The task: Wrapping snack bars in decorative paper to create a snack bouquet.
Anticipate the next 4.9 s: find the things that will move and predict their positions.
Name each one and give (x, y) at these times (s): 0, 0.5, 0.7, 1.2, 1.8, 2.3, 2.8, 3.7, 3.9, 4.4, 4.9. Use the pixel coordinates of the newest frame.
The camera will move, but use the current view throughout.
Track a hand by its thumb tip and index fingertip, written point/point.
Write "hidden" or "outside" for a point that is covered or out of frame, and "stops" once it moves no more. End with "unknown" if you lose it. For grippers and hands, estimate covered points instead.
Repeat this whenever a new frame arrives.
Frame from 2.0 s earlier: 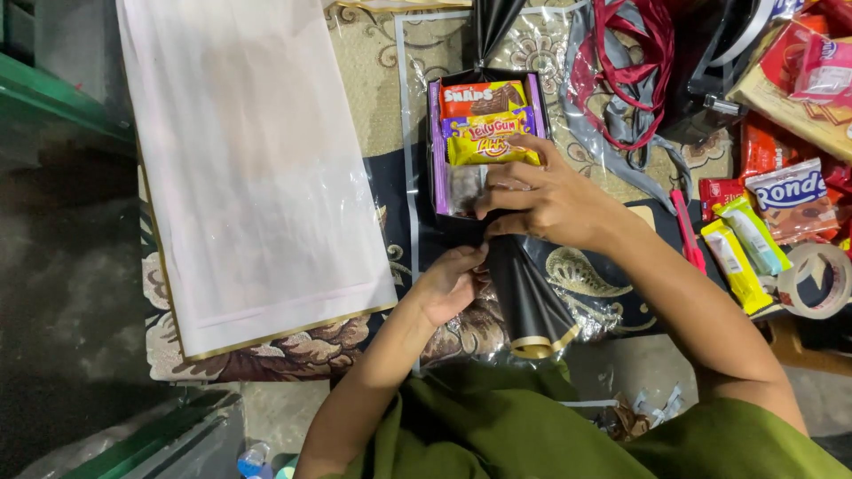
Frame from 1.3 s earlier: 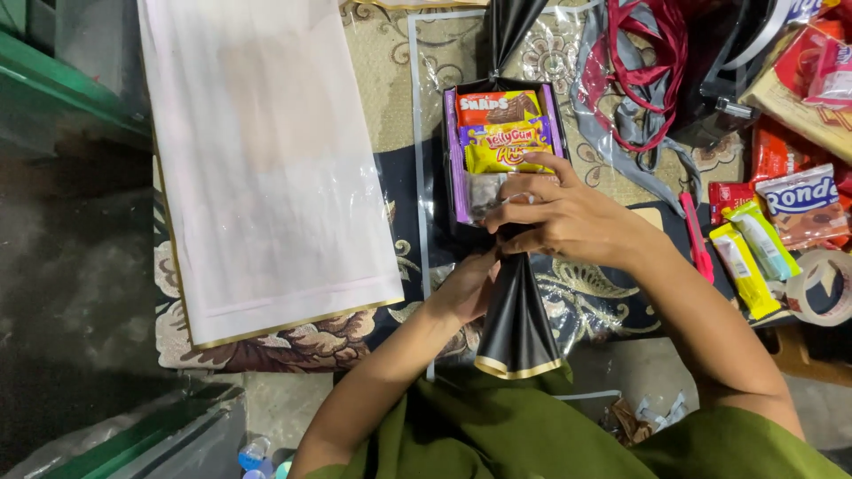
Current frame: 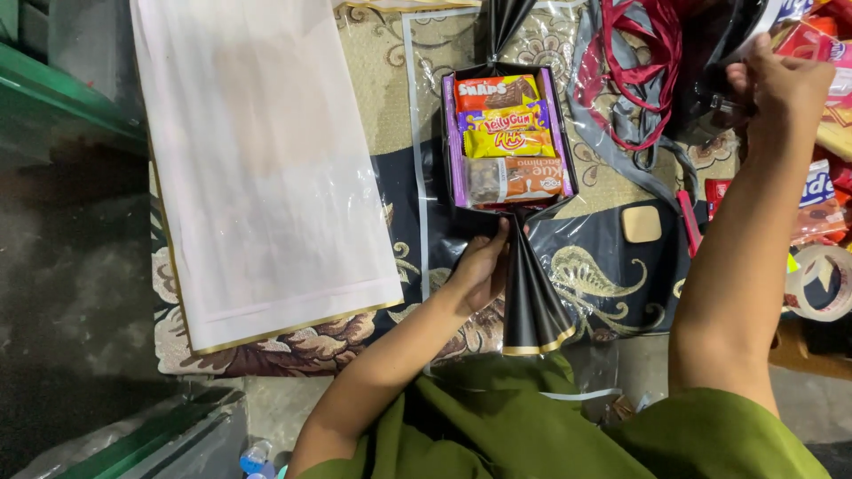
strip of clear tape: (750, 48) (766, 48) (744, 108) (680, 147) (747, 135) (515, 237) hidden hidden hidden (521, 214) (518, 218)
left hand: (503, 225)/(524, 234) (503, 224)/(524, 234) (503, 223)/(525, 234) (504, 225)/(523, 235) (505, 223)/(524, 231) (520, 241)/(503, 265) (516, 242)/(505, 243) (514, 242)/(520, 247) (515, 243)/(514, 260) (520, 217)/(517, 238) (519, 210)/(527, 232)
right hand: (759, 33)/(741, 58) (765, 55)/(772, 64) (751, 109)/(735, 135) (706, 134)/(688, 146) (770, 137)/(739, 153) (492, 244)/(524, 254) (503, 226)/(529, 222) (516, 216)/(530, 221) (516, 219)/(523, 222) (539, 212)/(547, 233) (525, 219)/(534, 222)

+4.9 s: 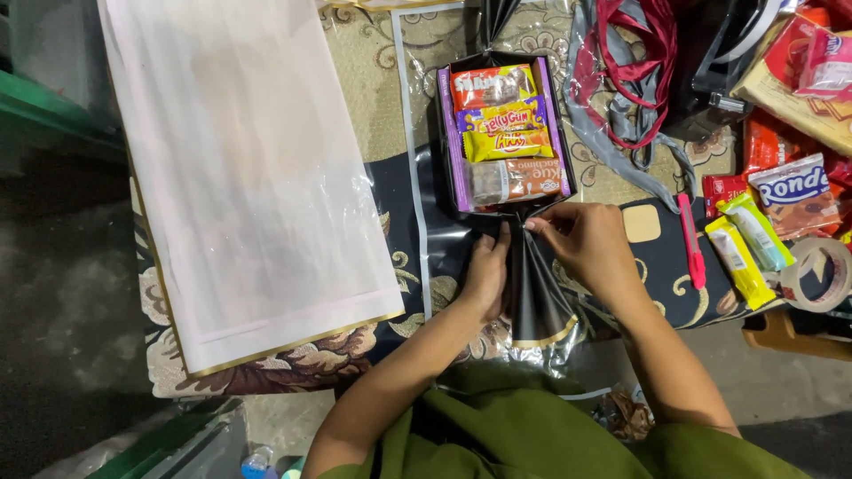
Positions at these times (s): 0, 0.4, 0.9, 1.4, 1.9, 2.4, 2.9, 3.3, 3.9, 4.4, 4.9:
left hand: (522, 215)/(529, 237) (525, 213)/(526, 245) (526, 226)/(513, 232) (508, 222)/(513, 227) (508, 228)/(525, 223) (510, 230)/(514, 245) (506, 231)/(502, 256) (492, 234)/(501, 234) (478, 232)/(451, 217) (483, 234)/(488, 228) (483, 236)/(484, 226)
right hand: (529, 225)/(537, 227) (524, 219)/(534, 225) (529, 226)/(529, 227) (522, 218)/(526, 218) (505, 240)/(503, 236) (538, 258)/(536, 255) (519, 224)/(501, 224) (514, 213)/(512, 215) (520, 210)/(516, 215) (516, 221)/(510, 221) (498, 224)/(507, 229)

